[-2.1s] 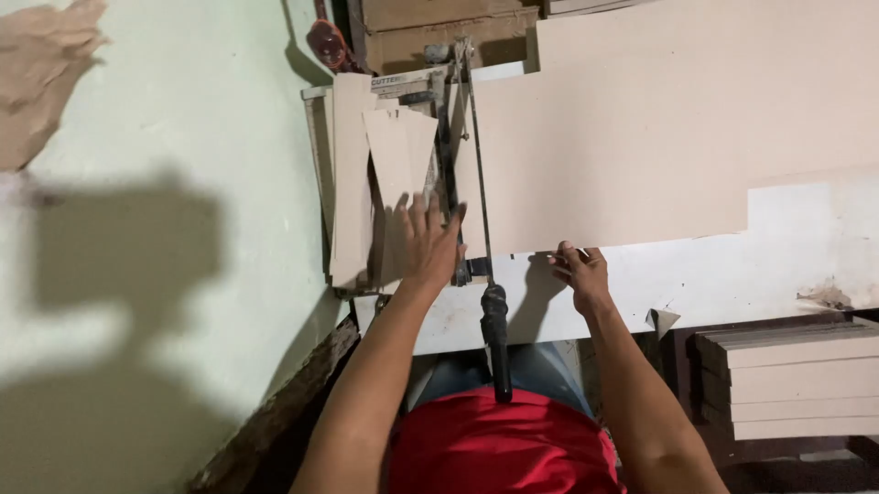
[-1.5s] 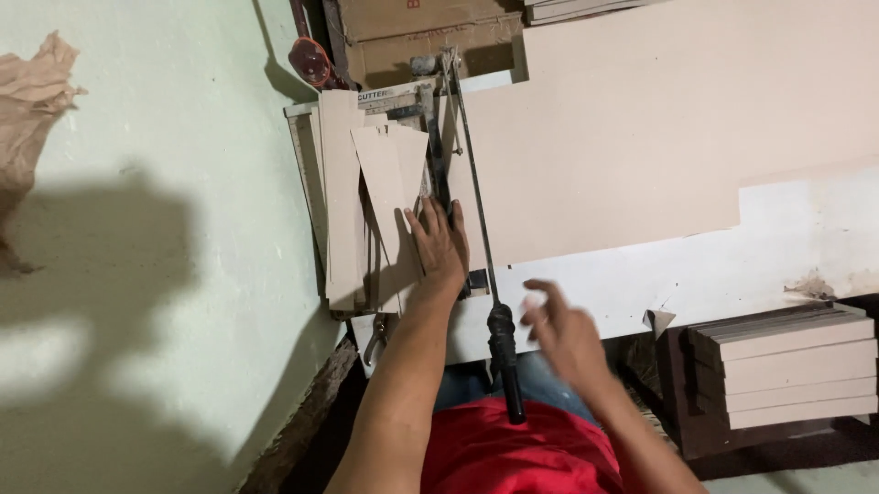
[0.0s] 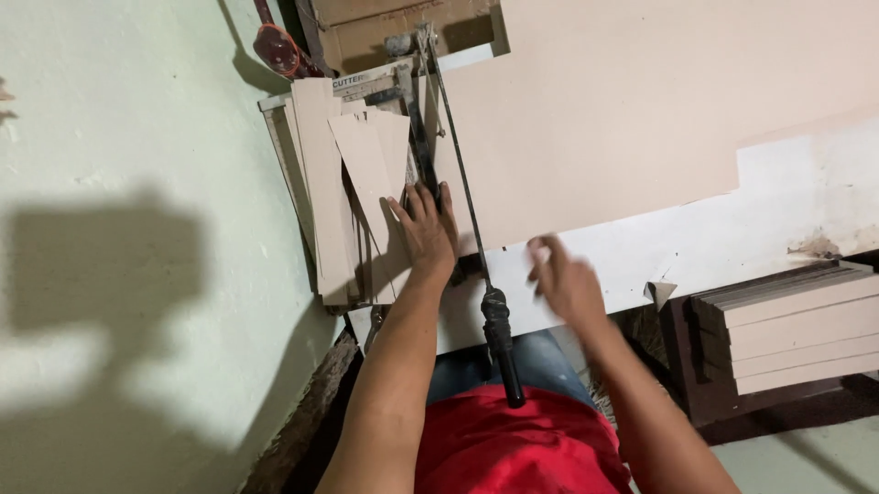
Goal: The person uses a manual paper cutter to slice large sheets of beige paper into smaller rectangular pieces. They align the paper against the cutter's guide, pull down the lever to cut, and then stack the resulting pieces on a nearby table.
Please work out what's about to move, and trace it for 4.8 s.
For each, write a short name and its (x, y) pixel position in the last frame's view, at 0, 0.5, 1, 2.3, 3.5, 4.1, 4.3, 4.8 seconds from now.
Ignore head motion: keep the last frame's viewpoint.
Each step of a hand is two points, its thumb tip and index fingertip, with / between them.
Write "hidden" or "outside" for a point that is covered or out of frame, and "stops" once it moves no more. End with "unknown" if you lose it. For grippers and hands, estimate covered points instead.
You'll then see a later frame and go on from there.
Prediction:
large beige paper sheet: (585, 140) (585, 140) (585, 140) (571, 137) (587, 140) (585, 152) (569, 152) (561, 151)
left hand: (452, 243)/(437, 193) (452, 244)/(445, 183) (443, 238)/(457, 175) (460, 237)/(443, 181) (469, 248)/(481, 206) (428, 264)/(427, 259) (452, 225)/(448, 203) (457, 227)/(445, 189)
right hand: (527, 253)/(529, 245) (494, 331)/(499, 284) (484, 349)/(508, 286) (558, 222)/(553, 242) (490, 343)/(514, 285) (582, 232)/(581, 240) (556, 234)/(549, 251) (556, 236)/(549, 252)

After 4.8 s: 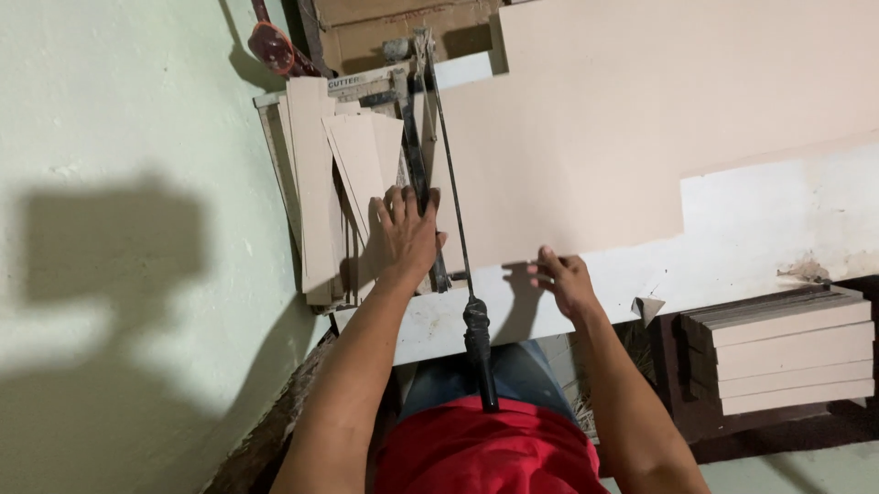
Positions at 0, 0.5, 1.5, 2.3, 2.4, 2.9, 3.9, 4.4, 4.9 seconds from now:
large beige paper sheet: (549, 162) (555, 161) (562, 158) (544, 164) (542, 161) (544, 158) (545, 162) (526, 163) (524, 161)
left hand: (444, 233)/(433, 194) (446, 241)/(430, 188) (449, 243)/(462, 220) (431, 239)/(435, 207) (448, 237)/(437, 191) (445, 243)/(427, 193) (416, 274)/(420, 277) (455, 247)/(435, 185) (446, 247)/(432, 186)
right hand: (543, 246)/(535, 262) (536, 249)/(532, 271) (478, 342)/(485, 297) (535, 245)/(529, 260) (534, 241)/(528, 260) (431, 365)/(474, 290) (574, 241)/(573, 252) (531, 244)/(527, 258) (461, 342)/(480, 293)

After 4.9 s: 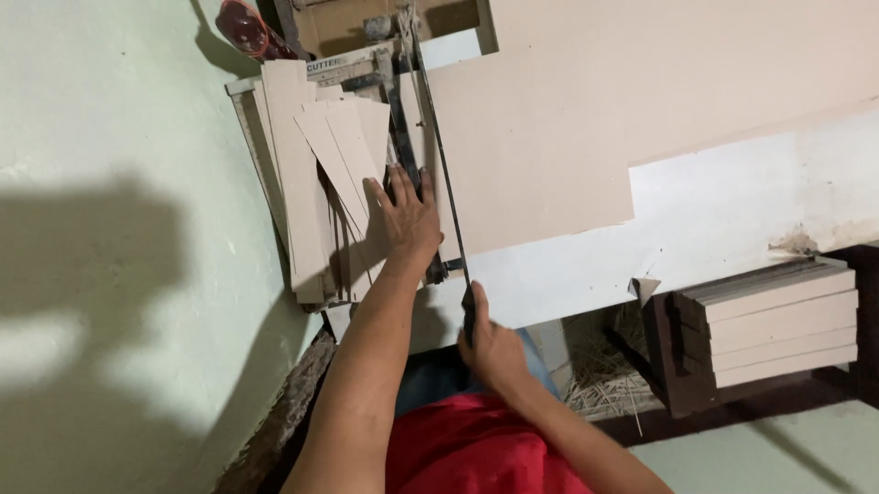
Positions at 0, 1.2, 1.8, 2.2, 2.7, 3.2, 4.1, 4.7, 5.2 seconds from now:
large beige paper sheet: (519, 143) (506, 149) (513, 147) (513, 147) (515, 146) (497, 151) (504, 146) (506, 145) (482, 150)
left hand: (440, 236)/(424, 173) (425, 227)/(421, 196) (443, 235)/(423, 178) (442, 237)/(425, 172) (443, 265)/(442, 271) (422, 237)/(423, 206) (441, 234)/(423, 169) (412, 277)/(413, 284) (430, 215)/(426, 185)
right hand: (461, 334)/(479, 283) (528, 233)/(522, 242) (450, 337)/(480, 272) (471, 327)/(481, 278) (546, 225)/(547, 236) (521, 234)/(513, 249) (470, 322)/(478, 277) (571, 207)/(584, 187) (557, 212)/(560, 191)

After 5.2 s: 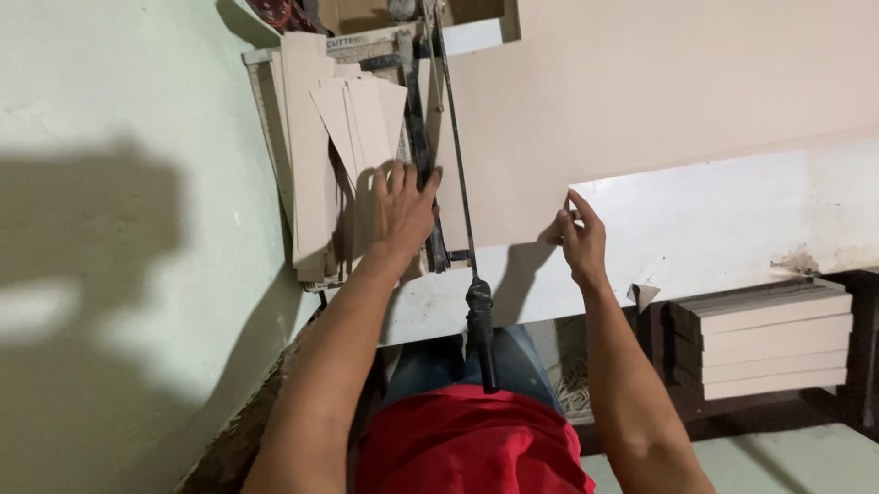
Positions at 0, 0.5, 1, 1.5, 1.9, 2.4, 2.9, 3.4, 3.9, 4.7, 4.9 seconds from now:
large beige paper sheet: (494, 143) (492, 143) (507, 143) (507, 143) (512, 168) (482, 153) (484, 145) (484, 145) (497, 146) (470, 155) (468, 152)
left hand: (437, 203)/(436, 172) (444, 217)/(430, 168) (446, 220)/(434, 152) (451, 245)/(449, 260) (411, 241)/(413, 229) (459, 224)/(441, 164) (447, 224)/(435, 163) (445, 227)/(436, 161) (459, 245)/(446, 252) (453, 222)/(434, 177) (450, 225)/(434, 160)
right hand: (564, 211)/(569, 191) (551, 222)/(575, 192) (468, 303)/(481, 266) (541, 229)/(563, 201) (567, 231)/(572, 209) (537, 211)/(543, 191) (514, 244)/(527, 213) (469, 305)/(481, 266) (522, 229)/(536, 215) (509, 217)/(519, 190) (506, 220)/(516, 190)

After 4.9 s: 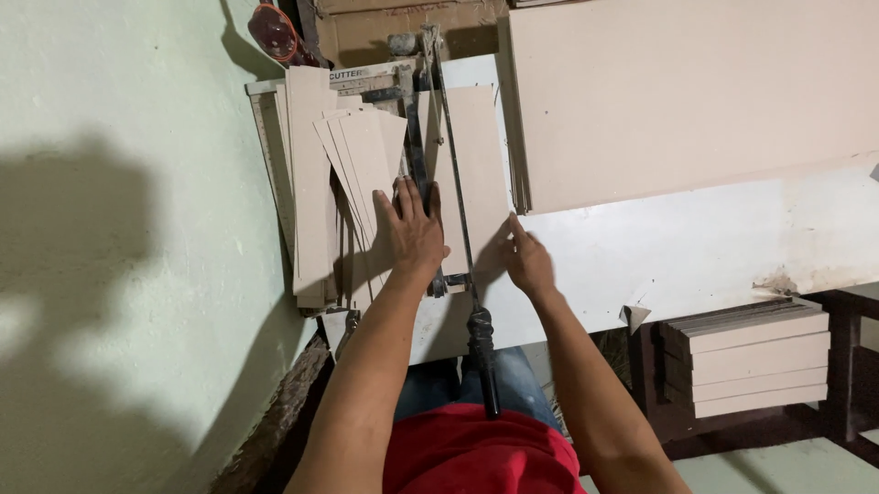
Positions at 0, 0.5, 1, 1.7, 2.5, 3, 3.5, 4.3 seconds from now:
paper cutter lever with black handle: (478, 310) (469, 292) (479, 307) stops
large beige paper sheet: (466, 180) (479, 178) (484, 180) (486, 189) (466, 177) (466, 177) (472, 176) (459, 182)
left hand: (449, 251)/(434, 188) (443, 251)/(434, 185) (446, 283)/(450, 275) (425, 258)/(433, 241) (444, 241)/(429, 192) (447, 245)/(437, 183) (441, 289)/(437, 292) (422, 262)/(430, 240)
right hand: (503, 245)/(512, 216) (473, 330)/(480, 289) (497, 257)/(517, 254) (514, 249)/(522, 232) (495, 271)/(499, 246) (465, 344)/(481, 299) (481, 252)/(493, 248) (480, 255)/(484, 230)

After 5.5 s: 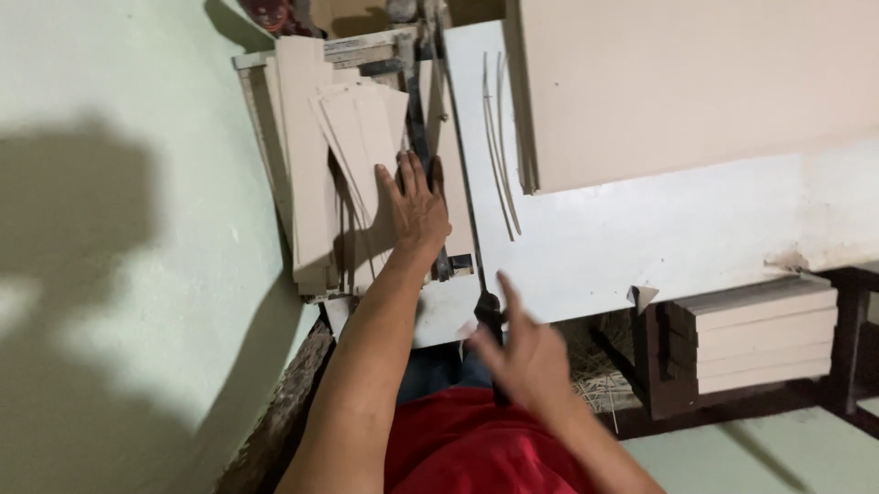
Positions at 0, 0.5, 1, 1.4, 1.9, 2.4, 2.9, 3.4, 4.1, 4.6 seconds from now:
paper cutter lever with black handle: (486, 296) (485, 292) (486, 307) (468, 285) stops
large beige paper sheet: (446, 158) (446, 158) (425, 182) hidden hidden hidden hidden hidden hidden hidden
left hand: (442, 224)/(433, 171) (429, 224)/(446, 159) (452, 280)/(459, 280) (390, 265)/(391, 258) (363, 225)/(337, 191) (373, 219)/(340, 189) (359, 210)/(341, 188) (359, 202)/(344, 188) stops
right hand: (469, 322)/(500, 272) (467, 337)/(495, 284) (484, 348)/(497, 296) (454, 284)/(460, 250) (382, 192)/(402, 169) (365, 176)/(403, 161) (348, 185)/(381, 179) (336, 179)/(382, 179) (345, 178)/(386, 183) (341, 177)/(389, 190)

